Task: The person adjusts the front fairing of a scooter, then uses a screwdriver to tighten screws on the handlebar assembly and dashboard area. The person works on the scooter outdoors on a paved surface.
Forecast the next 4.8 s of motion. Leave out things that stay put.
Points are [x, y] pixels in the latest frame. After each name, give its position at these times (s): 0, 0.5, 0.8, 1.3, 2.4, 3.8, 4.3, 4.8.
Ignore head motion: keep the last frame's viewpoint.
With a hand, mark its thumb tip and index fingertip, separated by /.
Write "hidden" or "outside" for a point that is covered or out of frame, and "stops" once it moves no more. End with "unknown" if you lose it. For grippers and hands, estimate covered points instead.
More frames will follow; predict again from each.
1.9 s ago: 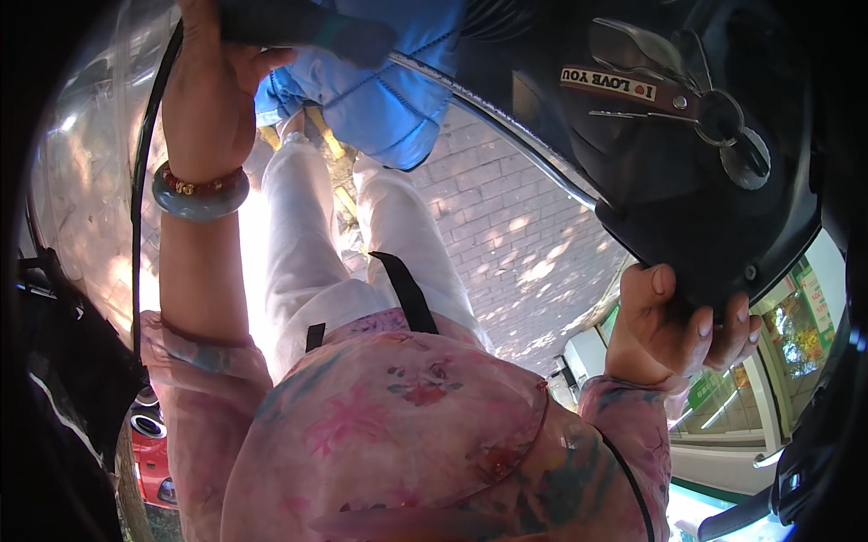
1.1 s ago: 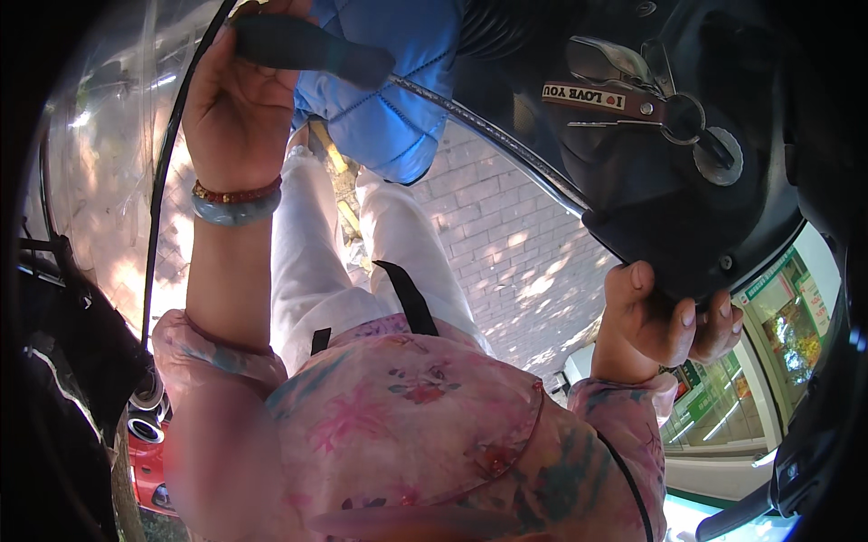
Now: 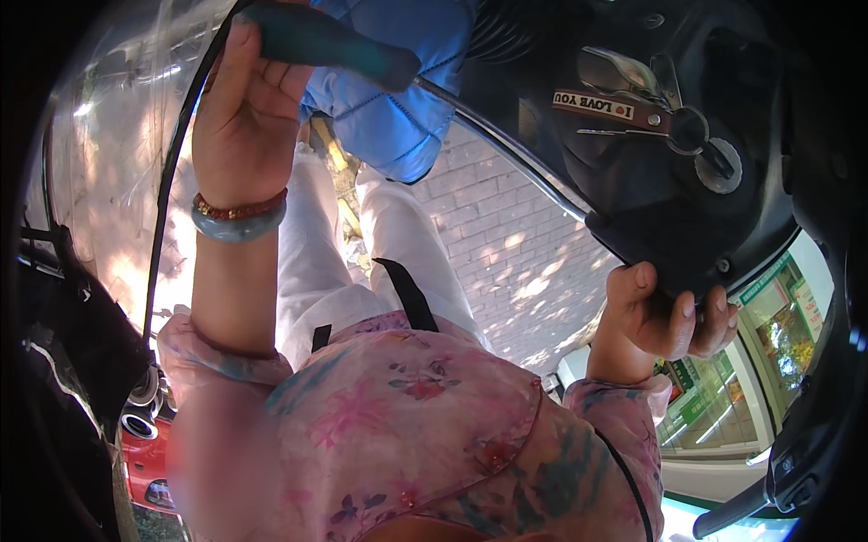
long screwdriver with green and black handle: [416, 80] [413, 86] [410, 87] [412, 78] [410, 93] [421, 101] [414, 104] [407, 112]
left hand: [226, 39]/[272, 5] [205, 49]/[265, 2] [226, 35]/[270, 7] [239, 33]/[277, 14] [210, 51]/[266, 14] [182, 59]/outside [186, 54]/outside [243, 31]/[255, 34]
right hand: [636, 262]/[687, 290] [635, 260]/[678, 293] [633, 260]/[673, 290] [634, 258]/[677, 291] [639, 259]/[680, 293] [639, 254]/[684, 281] [673, 301]/[720, 309] [650, 277]/[714, 299]

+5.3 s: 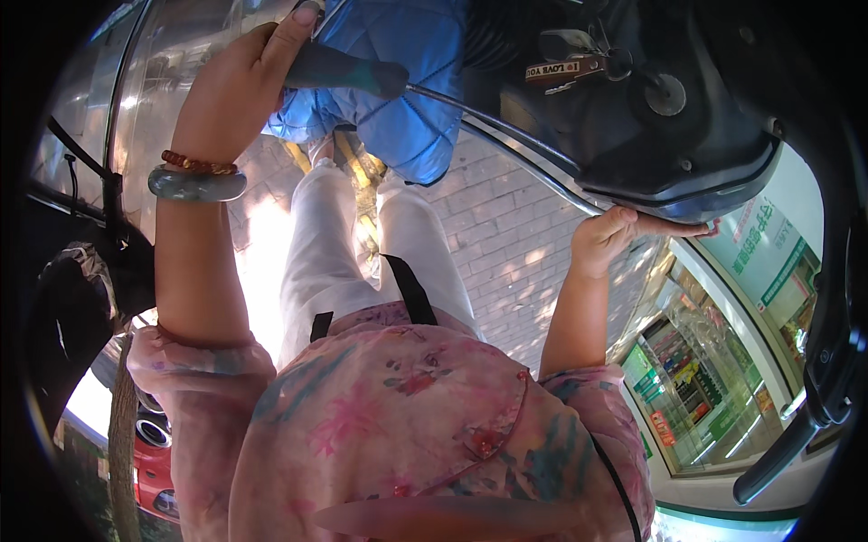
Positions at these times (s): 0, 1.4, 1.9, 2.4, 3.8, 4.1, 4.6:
long screwdriver with green and black handle: [408, 87] [408, 93] [422, 71] stops
left hand: [296, 22]/[295, 41] [339, 33]/[325, 30] [301, 31]/[318, 16] [294, 9]/outside [322, 30]/[341, 11] [367, 22]/[326, 22] [304, 17]/outside
right hand: [630, 208]/[706, 234] [583, 156]/[543, 138] [588, 157]/[554, 133] [589, 155]/[557, 135] [590, 157]/[549, 130] [586, 159]/[545, 132] [595, 169]/[558, 139]

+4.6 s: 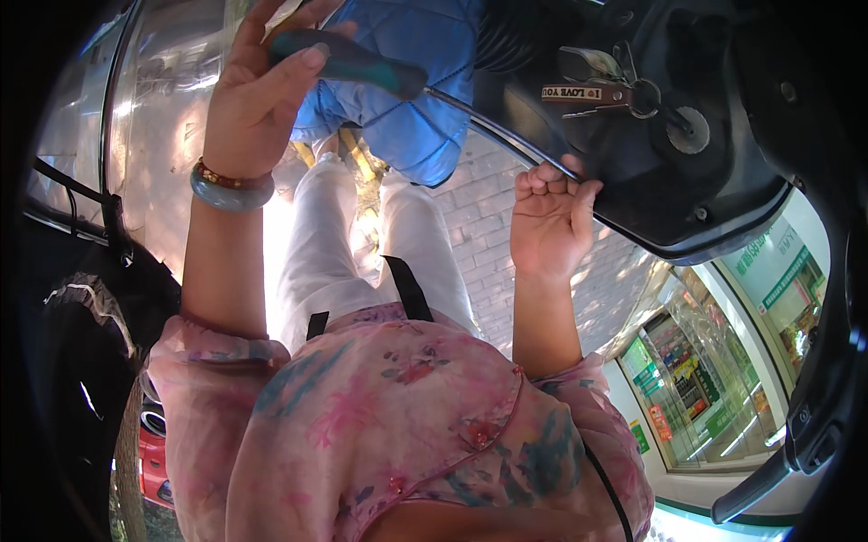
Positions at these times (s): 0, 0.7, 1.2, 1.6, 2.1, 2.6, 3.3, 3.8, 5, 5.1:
long screwdriver with green and black handle: [427, 89] [439, 79] [444, 80] [439, 90] [436, 93] [410, 148] [332, 146] [349, 106] [424, 29] [425, 29]
left hand: [300, 32]/outside [296, 11]/[316, 26] [288, 11]/[321, 10] [282, 30]/[304, 18] [273, 32]/[308, 27] [270, 94]/[277, 100] [159, 104]/[191, 91] [153, 79]/[182, 74] outside outside
right hand: [604, 191]/[569, 159] [602, 176]/[566, 149] [604, 180]/[567, 151] [602, 181]/[564, 150] [605, 182]/[567, 154] [588, 183]/[549, 169] [537, 206]/[490, 175] [650, 158]/[565, 128] [674, 159]/[616, 119] [675, 162]/[616, 120]

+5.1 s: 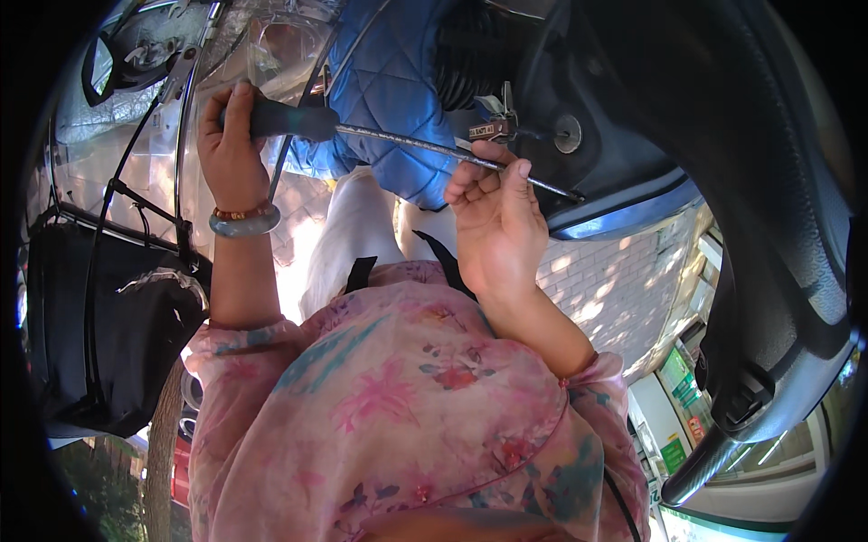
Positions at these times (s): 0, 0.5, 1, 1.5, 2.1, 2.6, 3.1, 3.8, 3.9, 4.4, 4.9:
long screwdriver with green and black handle: [353, 130] [347, 140] [344, 145] [353, 137] [352, 165] [355, 183] [350, 213] [335, 209] [333, 211] [327, 213] [317, 219]
left hand: [237, 90]/[245, 87] [212, 124]/[221, 103] [215, 151]/[213, 113] [226, 135]/[243, 91] [216, 196]/[217, 119] [225, 201]/[223, 130] [257, 239]/[226, 172] [239, 210]/[208, 170] [226, 207]/[206, 168] [209, 225]/[208, 165] [200, 214]/[201, 161]
right hand: [532, 163]/[477, 148] [549, 174]/[482, 152] [558, 186]/[497, 163] [567, 190]/[496, 164] [544, 296]/[529, 274] [544, 239]/[544, 203] [559, 237]/[552, 201] [563, 229]/[609, 219] [570, 229]/[617, 221] [568, 224]/[598, 210] [569, 223]/[601, 209]

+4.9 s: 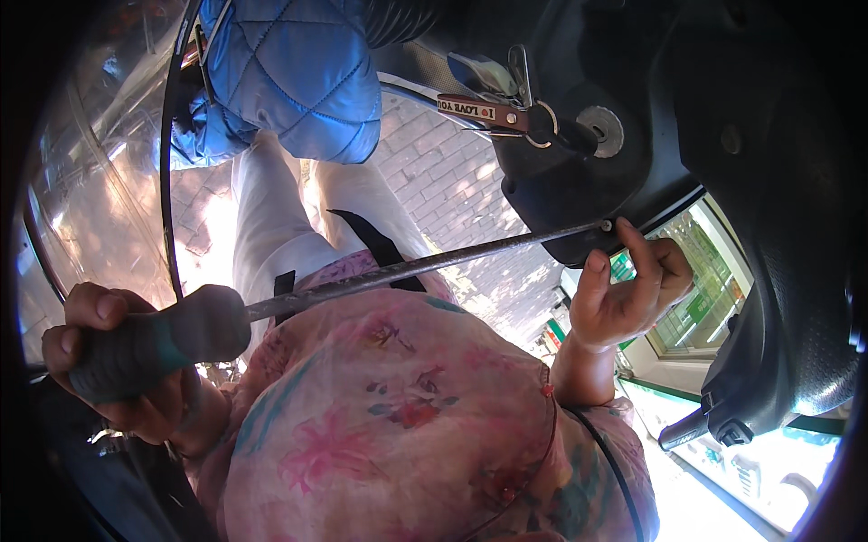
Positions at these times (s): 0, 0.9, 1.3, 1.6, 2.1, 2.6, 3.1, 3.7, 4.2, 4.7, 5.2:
long screwdriver with green and black handle: [260, 310] [267, 324] [299, 318] [321, 325] [347, 350] [356, 364] [339, 357] [294, 363] [264, 328] [251, 306] [219, 307]
small silver screw: [606, 225] [606, 225] [606, 225] [606, 225] [606, 225] [606, 225] [606, 225] [606, 225] [606, 225] [601, 220] [647, 227]
left hand: [130, 417]/[74, 327] [139, 437]/[83, 354] [175, 457]/[91, 360] [185, 458]/[103, 379] [203, 458]/[127, 425] [243, 497]/[137, 439] [257, 454]/[135, 430] [194, 456]/[104, 409] [161, 439]/[93, 382] [140, 438]/[82, 359] [109, 431]/[64, 360]
right hand: [590, 245]/[622, 223] [577, 250]/[633, 218] [579, 250]/[635, 220] [584, 254]/[640, 218] [592, 265]/[638, 249] [550, 264]/[590, 234] [554, 268]/[580, 242] [542, 291]/[553, 280] [594, 247]/[628, 225] [603, 231]/[614, 208] [652, 232]/[651, 204]

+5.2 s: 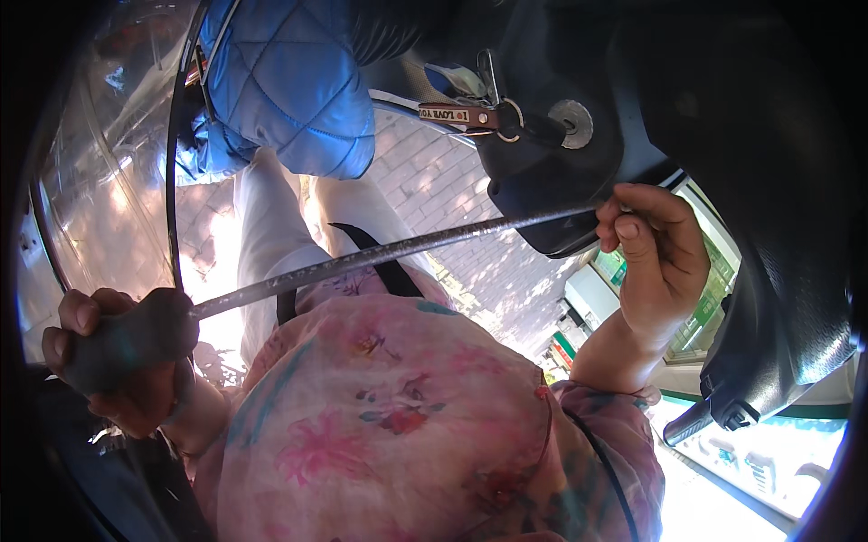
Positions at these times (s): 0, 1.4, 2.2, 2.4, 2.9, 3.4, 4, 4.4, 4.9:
long screwdriver with green and black handle: [217, 305] [226, 311] [223, 303] [223, 303] [225, 291] [234, 266] [252, 176] [389, 95] [356, 107]
small silver screw: [621, 210] [621, 216] [626, 201] [624, 201] [580, 207] [589, 215] [589, 215] hidden hidden
left hand: [106, 414]/[68, 344] [105, 417]/[66, 348] [104, 413]/[63, 347] [105, 415]/[64, 341] [92, 405]/[55, 304] [92, 353]/[73, 256] [51, 240]/[54, 159] unknown
right hand: [628, 216]/[625, 188] [622, 217]/[613, 199] [624, 203]/[613, 184] [621, 201]/[612, 185] [588, 215]/[579, 196] [603, 227]/[595, 195] [643, 238]/[662, 215] [532, 175]/[529, 156] [520, 162]/[534, 150]

